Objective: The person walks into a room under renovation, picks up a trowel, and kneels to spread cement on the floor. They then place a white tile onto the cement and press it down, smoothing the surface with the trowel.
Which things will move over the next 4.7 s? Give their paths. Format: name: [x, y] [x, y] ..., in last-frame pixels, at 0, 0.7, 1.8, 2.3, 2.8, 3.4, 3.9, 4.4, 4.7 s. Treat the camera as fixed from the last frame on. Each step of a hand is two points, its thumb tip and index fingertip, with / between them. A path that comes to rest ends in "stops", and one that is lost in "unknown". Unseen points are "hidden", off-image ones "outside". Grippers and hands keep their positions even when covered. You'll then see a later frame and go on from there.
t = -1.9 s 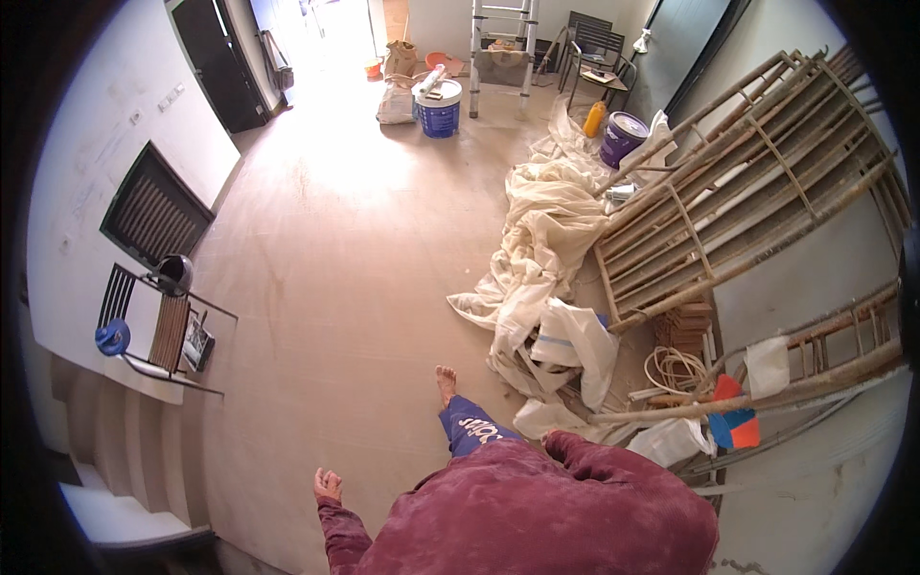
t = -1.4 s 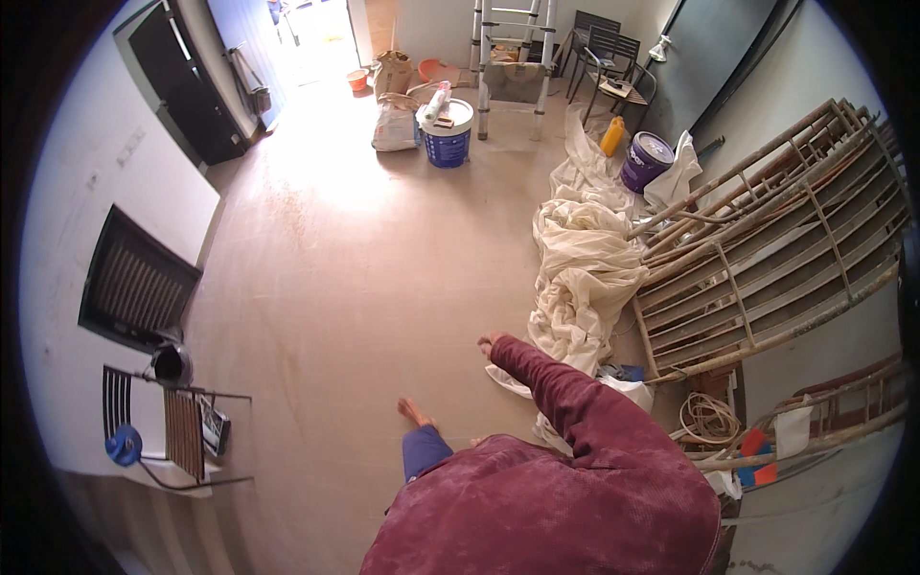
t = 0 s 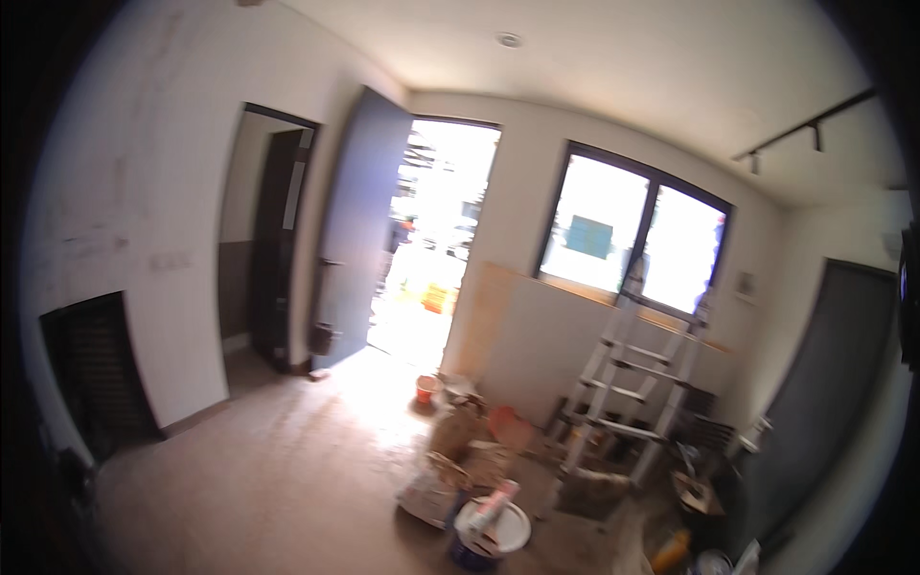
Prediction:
small dark gray square block: hidden hidden hidden [696, 484] [696, 484] [696, 484] [672, 501] stops
left hand: outside/[417, 568] outside outside [414, 561]/[401, 568] [570, 528]/[559, 527] [680, 500]/[677, 503] [665, 504]/[670, 494] [667, 498]/[662, 502] [665, 498]/[659, 500]
right hand: [503, 529]/[499, 524] [204, 483]/[191, 476] [502, 562]/[499, 563] outside outside outside outside [634, 571]/outside [632, 569]/[624, 574]

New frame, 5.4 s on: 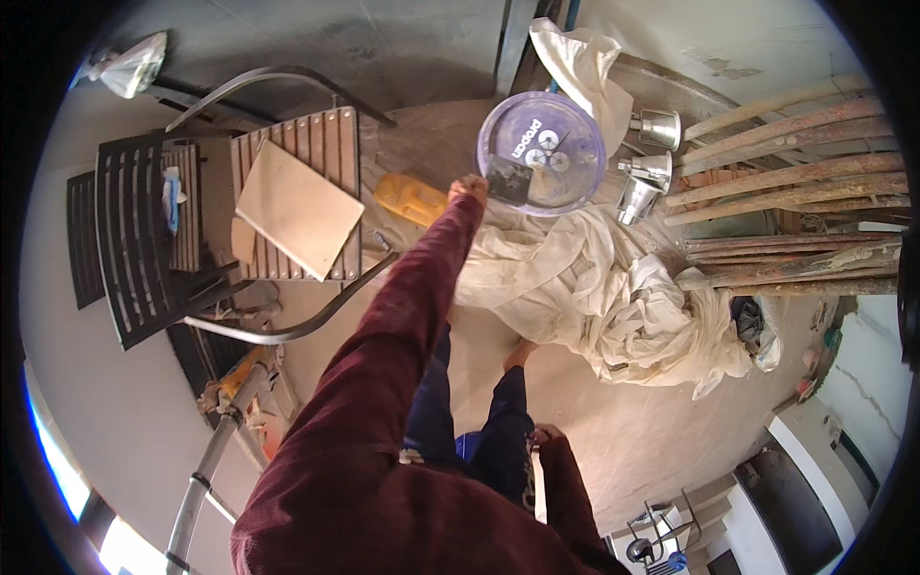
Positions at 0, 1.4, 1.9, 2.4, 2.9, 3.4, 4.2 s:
white and tan rectangular tile board: [299, 210] [290, 197] [629, 437] [688, 529] [737, 486] [786, 469] [825, 433]
small dark gray square block: [507, 180] [542, 158] [542, 158] [542, 158] [542, 158] hidden hidden
left hand: [479, 180]/[479, 183] [316, 207]/[305, 213] [543, 422]/[600, 423] [661, 497]/[685, 506] [736, 465]/[730, 460] [787, 450]/[784, 447] [824, 412]/[820, 410]
right hand: [534, 432]/[532, 426] [558, 419]/[556, 412] [658, 449]/[633, 431] [662, 537]/[668, 519] [614, 506]/[614, 499] [661, 487]/[658, 482] [806, 443]/[813, 440]

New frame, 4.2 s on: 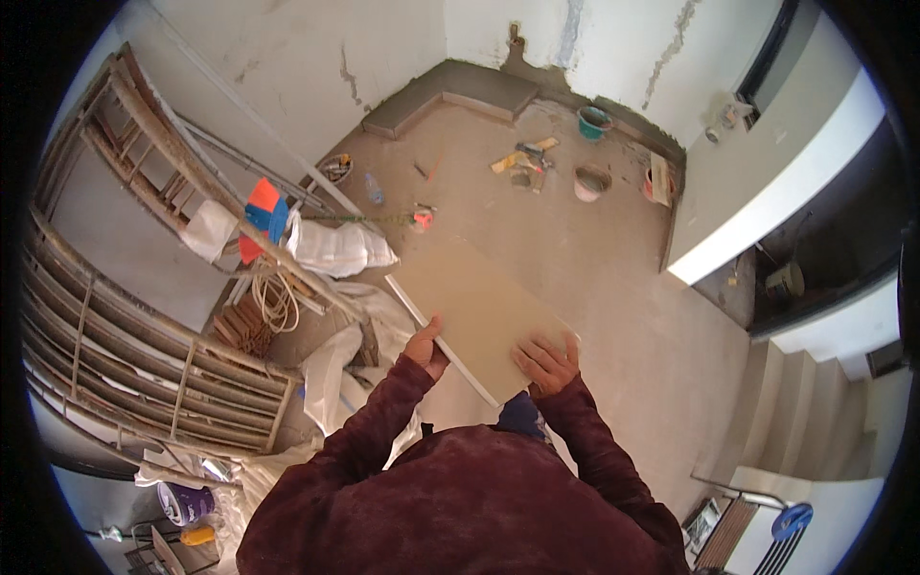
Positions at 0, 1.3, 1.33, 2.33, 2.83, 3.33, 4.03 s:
white and tan rectangular tile board: [482, 316] [445, 98] [441, 93] [479, 60] [502, 83] [514, 94] [514, 94]
left hand: [434, 311]/[451, 310] [432, 101]/[434, 107] [431, 98]/[433, 103] [472, 61]/[471, 63] [498, 85]/[497, 87] [510, 97]/[509, 100] [510, 97]/[510, 100]
right hand: [530, 369]/[517, 351] [515, 137]/[511, 144] [516, 136]/[511, 144] [504, 77]/[502, 85] [507, 83]/[508, 88] [520, 87]/[520, 87] [526, 92]/[520, 89]

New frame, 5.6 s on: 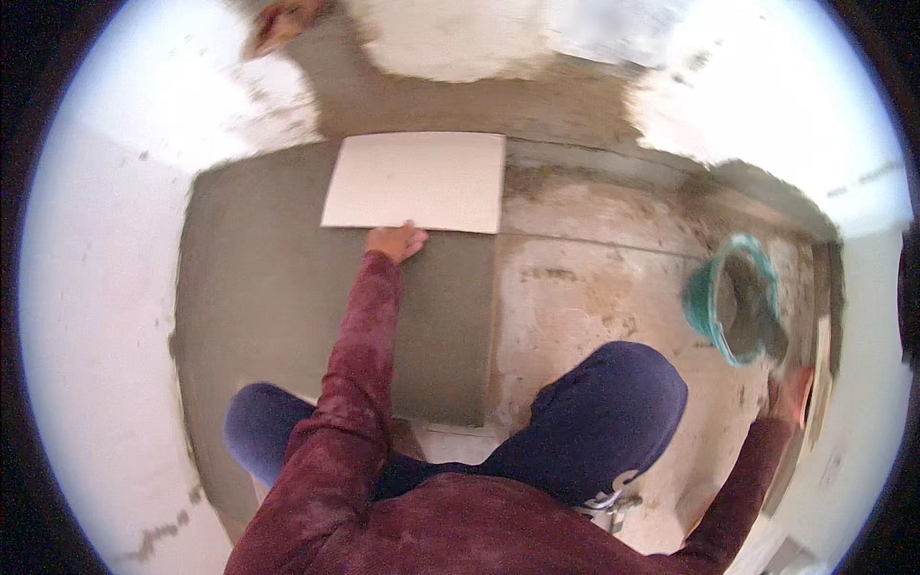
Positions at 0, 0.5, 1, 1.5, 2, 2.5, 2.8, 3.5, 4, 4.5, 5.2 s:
pointed steel trowel with wooden handle: [775, 344] [767, 325] [477, 16] [481, 42] [485, 57] [476, 65] [478, 64] [483, 90] [484, 100] [478, 112] [467, 82]
left hand: [407, 220]/[410, 228] [422, 217]/[427, 220] stops
right hand: [762, 387]/[774, 373] [773, 388]/[784, 368] [579, 81]/[563, 36] [567, 84]/[546, 47] [562, 87]/[532, 52] [551, 89]/[519, 60] [556, 87]/[521, 60] [540, 121]/[512, 92] [536, 133]/[511, 107] [540, 141]/[513, 116] [530, 125]/[500, 100]

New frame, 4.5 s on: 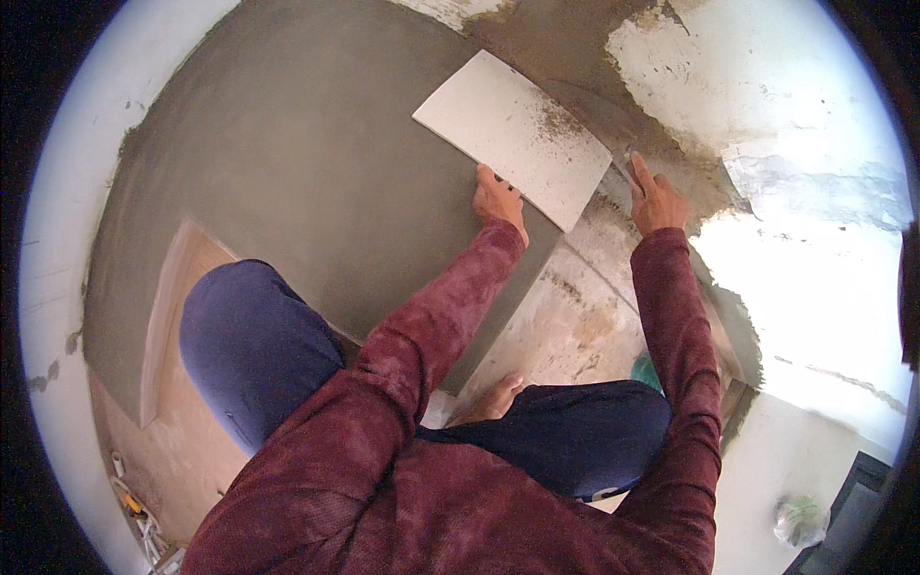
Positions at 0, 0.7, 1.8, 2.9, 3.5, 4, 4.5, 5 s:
pointed steel trowel with wooden handle: [611, 126] [635, 106] [631, 122] [634, 144] [678, 121] [676, 125] [653, 137] [639, 149]
left hand: [481, 164]/[490, 174] [486, 163]/[493, 175] [490, 165]/[498, 178] [490, 166]/[493, 177] [488, 170]/[488, 173] [550, 345]/[534, 319] [486, 415]/[483, 374] [479, 419]/[490, 377]
right hand: [638, 186]/[637, 154] [650, 174]/[648, 141] [643, 187]/[641, 153] [652, 201]/[651, 172] [682, 197]/[693, 167] [668, 200]/[684, 177] [642, 201]/[661, 179] [635, 211]/[652, 187]

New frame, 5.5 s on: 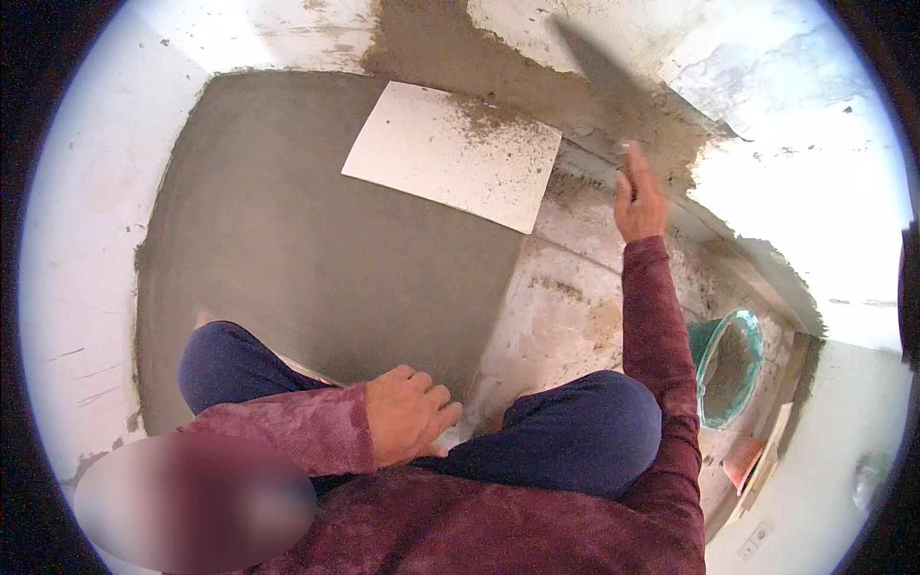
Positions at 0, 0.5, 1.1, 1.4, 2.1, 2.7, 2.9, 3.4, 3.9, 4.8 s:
pointed steel trowel with wooden handle: [611, 89] [609, 88] [582, 106] [622, 77] [587, 89] [583, 82] [602, 74] outside [578, 20] [570, 49]
left hand: [436, 451]/[452, 409] [432, 450]/[447, 405] [431, 449]/[451, 403] [432, 451]/[452, 404] [438, 454]/[457, 404] [433, 462]/[453, 408] [432, 464]/[450, 410] [430, 469]/[449, 417] [406, 469]/[416, 418] [403, 462]/[403, 441]
right hand: [623, 177]/[632, 144] [614, 176]/[624, 144] [609, 178]/[615, 143] [629, 170]/[641, 136] [610, 173]/[616, 140] [610, 167]/[616, 133] [614, 167]/[619, 134] [650, 116]/[650, 69] [652, 110]/[633, 70] [645, 93]/[613, 58]

